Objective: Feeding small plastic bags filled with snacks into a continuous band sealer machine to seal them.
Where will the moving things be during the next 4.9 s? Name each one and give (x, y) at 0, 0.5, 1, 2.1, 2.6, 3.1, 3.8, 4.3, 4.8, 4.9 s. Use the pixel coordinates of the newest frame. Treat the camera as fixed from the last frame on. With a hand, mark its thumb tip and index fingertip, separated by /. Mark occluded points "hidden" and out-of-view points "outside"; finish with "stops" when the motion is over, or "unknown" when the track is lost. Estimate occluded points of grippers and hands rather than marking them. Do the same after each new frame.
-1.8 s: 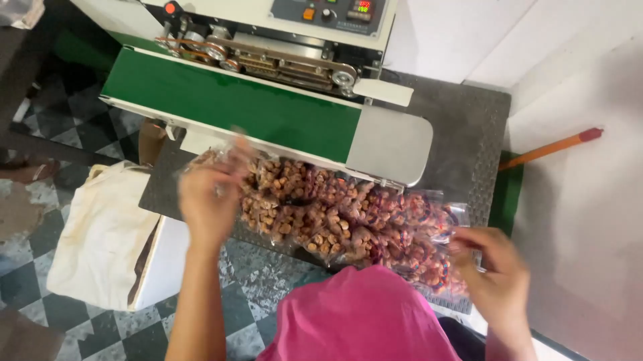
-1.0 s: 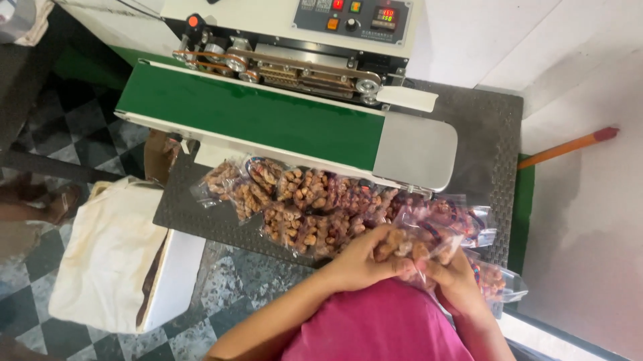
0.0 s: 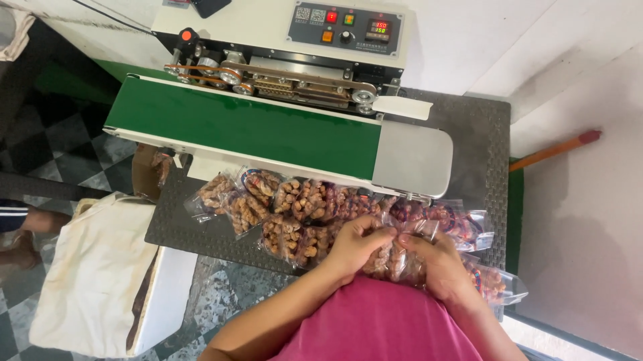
clear bag of twisted snacks: (399, 256) (395, 228) (409, 162) (397, 138) (413, 132) (399, 117) (368, 118) (349, 119) stops
clear bag of twisted snacks: (214, 194) (214, 194) (214, 194) (214, 194) (214, 194) (214, 194) (214, 194) (214, 193) (211, 194) (196, 206)
left hand: (394, 231)/(391, 236) (382, 194)/(380, 197) (383, 148)/(381, 155) (373, 137)/(374, 143) (378, 138)/(375, 139) (372, 108)/(368, 112) (344, 109)/(344, 107) (212, 212)/(191, 220) (198, 208)/(196, 218) (194, 200)/(191, 210)
right hand: (400, 239)/(400, 229) (413, 206)/(408, 209) (428, 171)/(425, 174) (424, 155)/(420, 158) (434, 142)/(425, 146) (420, 113)/(419, 117) (411, 107)/(422, 112) (411, 113)/(423, 117) (435, 209)/(430, 209) (433, 222)/(433, 219)

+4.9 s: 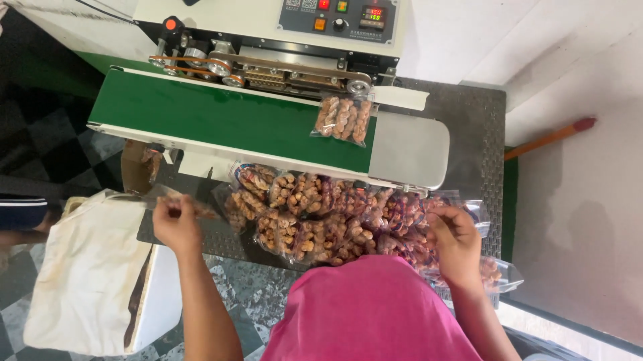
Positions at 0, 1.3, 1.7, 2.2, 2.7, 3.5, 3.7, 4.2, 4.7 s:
clear bag of twisted snacks: (189, 206) (398, 230) (411, 248) (386, 235) (391, 246) (390, 246) (392, 241) (393, 224) (383, 233)
left hand: (186, 200)/(183, 211) (395, 256)/(384, 221) (417, 271)/(406, 231) (390, 260)/(377, 219) (399, 266)/(390, 224) (395, 221)/(384, 223) (393, 215)/(385, 216) (381, 218)/(375, 201) (384, 227)/(382, 219)
right hand: (431, 217)/(431, 214) (398, 254)/(403, 225) (412, 267)/(413, 237) (399, 259)/(399, 228) (396, 251)/(393, 235) (414, 218)/(415, 219) (419, 213)/(419, 216) (422, 216)/(432, 221) (414, 245)/(413, 224)

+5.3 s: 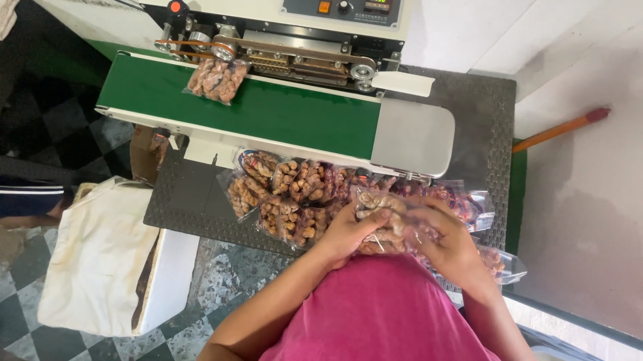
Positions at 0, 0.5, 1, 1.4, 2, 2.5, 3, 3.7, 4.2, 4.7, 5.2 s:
clear bag of twisted snacks: (387, 223) (391, 223) (394, 225) (394, 229) (393, 231) (391, 232) (394, 228) (393, 204) (396, 220) (394, 208) (392, 160)
left hand: (388, 210)/(385, 205) (386, 204)/(389, 210) (397, 210)/(399, 209) (383, 204)/(394, 212) (407, 229)/(404, 228) (395, 221)/(396, 218) (398, 220)/(403, 211) (393, 193)/(399, 180) (397, 209)/(396, 198) (389, 179)/(386, 190) (385, 130)/(378, 135)
right hand: (405, 231)/(401, 213) (409, 231)/(412, 216) (404, 235)/(412, 219) (412, 244)/(416, 225) (414, 245)/(409, 230) (403, 244)/(410, 225) (423, 228)/(421, 216) (421, 213)/(425, 220) (409, 224)/(427, 227) (413, 180)/(430, 177) (424, 136)/(423, 141)

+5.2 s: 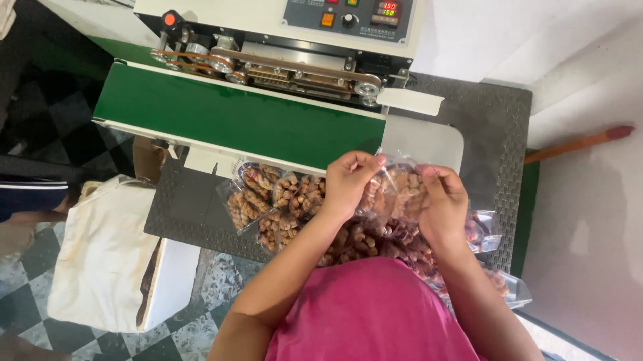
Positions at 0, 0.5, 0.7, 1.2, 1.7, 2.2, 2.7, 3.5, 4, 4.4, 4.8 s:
clear bag of twisted snacks: (393, 193) (434, 134) (427, 121) (394, 112) (380, 124) (375, 123) (361, 121) (260, 225) stops
clear bag of twisted snacks: (246, 207) (246, 207) (246, 207) (246, 207) (246, 207) (246, 207) (246, 207) (247, 204) (244, 196) (244, 200) (229, 208)
left hand: (386, 158)/(380, 161) (382, 132)/(383, 133) (377, 115)/(376, 117) (364, 102)/(364, 105) (352, 102)/(351, 103) (348, 106)/(343, 105) (323, 112)/(320, 108) (255, 228)/(219, 196) (252, 213)/(238, 206) (241, 195)/(226, 196) (224, 205)/(214, 209)
right hand: (428, 166)/(427, 170) (435, 133)/(433, 134) (435, 116)/(436, 120) (419, 104)/(426, 105) (411, 103)/(419, 105) (408, 103)/(416, 104) (400, 100)/(411, 104) (434, 161)/(444, 154) (430, 163)/(438, 157) (431, 164)/(437, 160) (430, 166)/(434, 163)

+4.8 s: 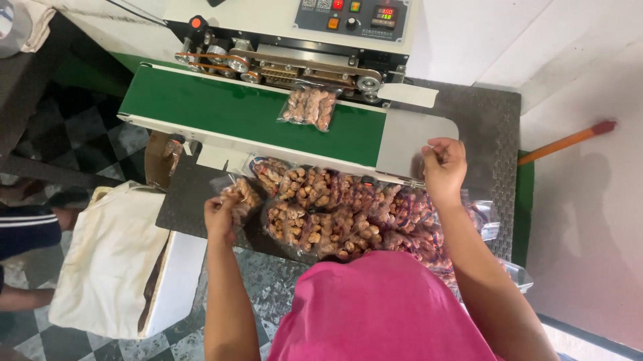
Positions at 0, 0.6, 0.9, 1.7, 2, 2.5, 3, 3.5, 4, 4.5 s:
clear bag of twisted snacks: (239, 200) (385, 209) (416, 215) (400, 231) (396, 231) (394, 234) (393, 221) (392, 210) (383, 218) (390, 230)
left hand: (235, 194)/(225, 199) (384, 224)/(378, 194) (398, 223)/(394, 203) (408, 222)/(412, 224) (409, 236)/(407, 218) (401, 218)/(403, 225) (408, 227)/(399, 219) (384, 217)/(379, 186) (376, 190)/(376, 195) (399, 217)/(388, 211)
right hand: (428, 149)/(432, 145) (385, 235)/(390, 200) (424, 217)/(417, 201) (415, 233)/(406, 219) (417, 226)/(416, 210) (418, 229)/(406, 233) (442, 231)/(410, 242) (406, 219)/(424, 234) (402, 219)/(423, 225) (400, 225)/(402, 193)

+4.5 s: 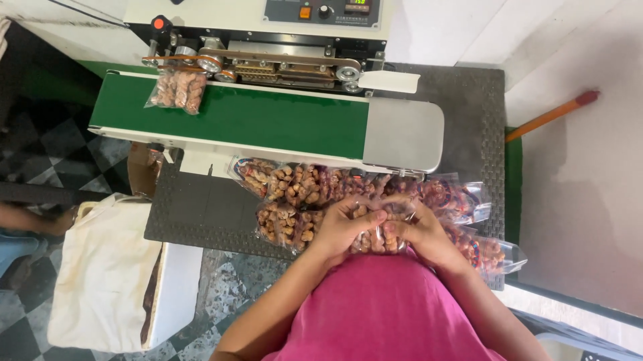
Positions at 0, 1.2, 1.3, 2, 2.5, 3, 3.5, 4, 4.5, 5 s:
clear bag of twisted snacks: (380, 227) (387, 158) (392, 139) (383, 80) (363, 81) (359, 87) (330, 111) stops
left hand: (387, 212)/(376, 207) (368, 148)/(365, 153) (371, 135)/(365, 140) (357, 89)/(356, 93) (345, 87)/(343, 91) (262, 139)/(259, 134) (268, 191)/(245, 176) (266, 181)/(228, 169) (255, 174)/(245, 183) (254, 179)/(243, 178)
right hand: (389, 220)/(390, 187) (415, 153)/(408, 157) (411, 138)/(404, 141) (405, 88)/(408, 90) (399, 85)/(405, 85) (391, 84)/(407, 89) (410, 106)/(419, 95) (447, 198)/(453, 180) (450, 214)/(453, 202) (435, 221)/(433, 204)

